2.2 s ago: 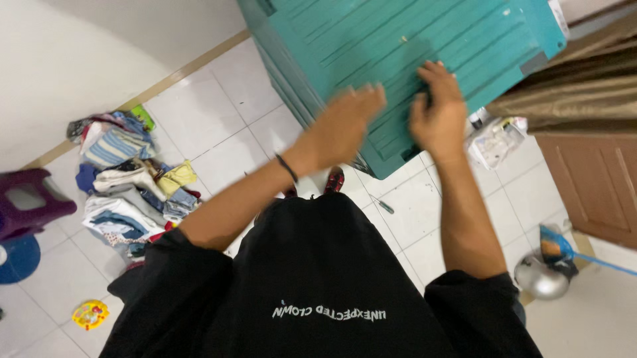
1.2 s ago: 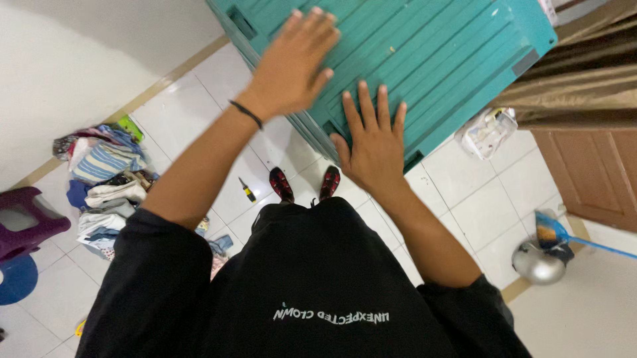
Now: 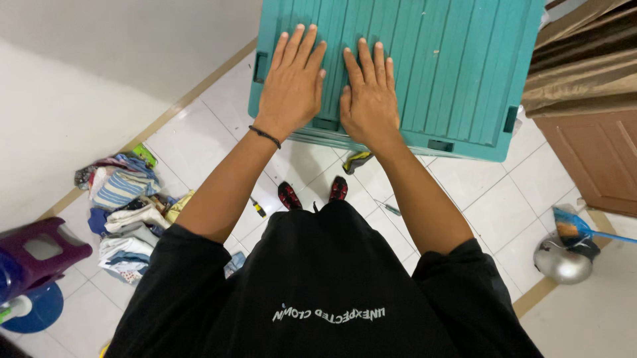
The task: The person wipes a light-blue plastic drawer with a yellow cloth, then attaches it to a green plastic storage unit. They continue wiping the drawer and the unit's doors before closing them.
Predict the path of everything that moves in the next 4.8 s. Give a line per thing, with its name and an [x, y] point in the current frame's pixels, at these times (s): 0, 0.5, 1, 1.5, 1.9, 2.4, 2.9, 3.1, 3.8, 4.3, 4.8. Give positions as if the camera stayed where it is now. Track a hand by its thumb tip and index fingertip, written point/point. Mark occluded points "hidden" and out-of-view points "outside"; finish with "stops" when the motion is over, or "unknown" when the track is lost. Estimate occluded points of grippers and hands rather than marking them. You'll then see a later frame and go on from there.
green plastic storage cabinet: [393, 75] [392, 83] [417, 106] [435, 101] [435, 89] [453, 89] [426, 88] [430, 91] [418, 88] [417, 92] [408, 100]
left hand: [322, 73]/[322, 45] [319, 78]/[318, 44] [278, 113]/[278, 78] [316, 101]/[291, 70] [334, 65]/[357, 36] [348, 84]/[364, 46] [305, 34]/[304, 2] [323, 40]/[306, 6] [311, 40]/[297, 26] [326, 47]/[309, 13] [301, 98]/[270, 66]
right hand: [347, 89]/[349, 50] [351, 100]/[351, 77] [408, 131]/[418, 93] [380, 109]/[384, 66] [350, 133]/[359, 83] [330, 152]/[358, 95] [363, 187]/[358, 135] [401, 182]/[388, 133] [324, 87]/[330, 42] [371, 128]/[377, 106] [424, 155]/[423, 129]

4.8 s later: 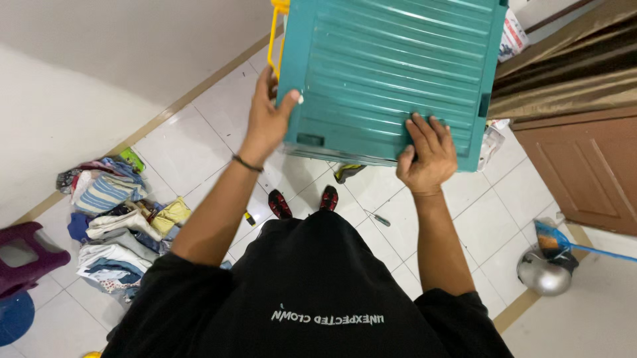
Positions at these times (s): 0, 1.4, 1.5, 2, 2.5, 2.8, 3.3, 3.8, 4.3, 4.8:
green plastic storage cabinet: [390, 82] [301, 72] [297, 70] [290, 61] [288, 96] [274, 118] stops
light-blue door with yellow handle: [276, 42] [235, 118] [237, 132] [288, 123] [274, 128] [259, 130] [233, 182] [182, 214] stops
light-blue door with yellow handle: hidden [342, 114] [349, 112] [341, 85] [323, 91] [308, 95] [353, 102] [391, 89] stops
pink door with yellow handle: hidden [278, 125] [285, 125] [302, 103] [291, 127] [287, 133] [287, 133] [287, 133] [287, 133] [299, 186]
pink door with yellow handle: hidden [313, 126] [318, 121] [329, 89] [327, 102] [322, 114] [322, 114] [322, 114] [322, 114] [332, 163]
orange door with yellow handle: hidden hidden hidden [300, 118] [296, 139] stops
orange door with yellow handle: hidden hidden hidden [319, 116] [322, 128] [314, 150] stops
left hand: [297, 92]/[270, 64] [266, 113]/[271, 87] [275, 124]/[276, 98] [288, 128]/[269, 80] [269, 131]/[253, 94] [273, 132]/[261, 115] [274, 188]/[248, 193] [266, 240]/[232, 238] [289, 153]/[280, 135] [303, 156]/[293, 152]
right hand: [409, 145]/[408, 121] [401, 81]/[408, 35] [402, 73]/[404, 25] [386, 17]/outside [346, 49]/[346, 36] [299, 98]/[299, 84] [357, 116]/[372, 113] [453, 105]/[444, 99] [309, 136]/[306, 125] [302, 143]/[306, 140]

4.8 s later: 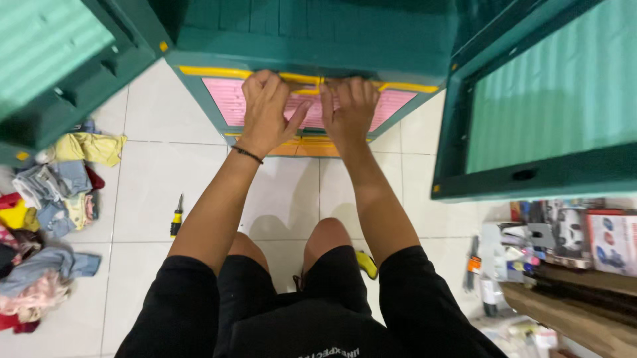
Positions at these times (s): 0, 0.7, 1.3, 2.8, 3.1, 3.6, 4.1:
pink door with yellow handle: [244, 101] [221, 269] [154, 247] [118, 167] stops
pink door with yellow handle: [376, 105] [307, 244] [368, 223] [404, 190] stops
orange door with yellow handle: [284, 148] [284, 148] [284, 148] [284, 148] [257, 151] [254, 164] [234, 176]
orange door with yellow handle: [320, 148] [320, 148] [320, 148] [320, 148] [332, 141] [338, 145] [351, 156]
left hand: [308, 106]/[300, 85] [268, 192]/[245, 186] [110, 249]/[83, 212] [277, 168]/[274, 147] [285, 170]/[276, 154] [280, 201]/[266, 187] [246, 222]/[238, 216]
right hand: [322, 85]/[332, 86] [294, 162]/[312, 159] [405, 232]/[425, 210] [296, 164]/[301, 149] [294, 156]/[306, 151] [309, 172]/[318, 179] [334, 192]/[344, 200]

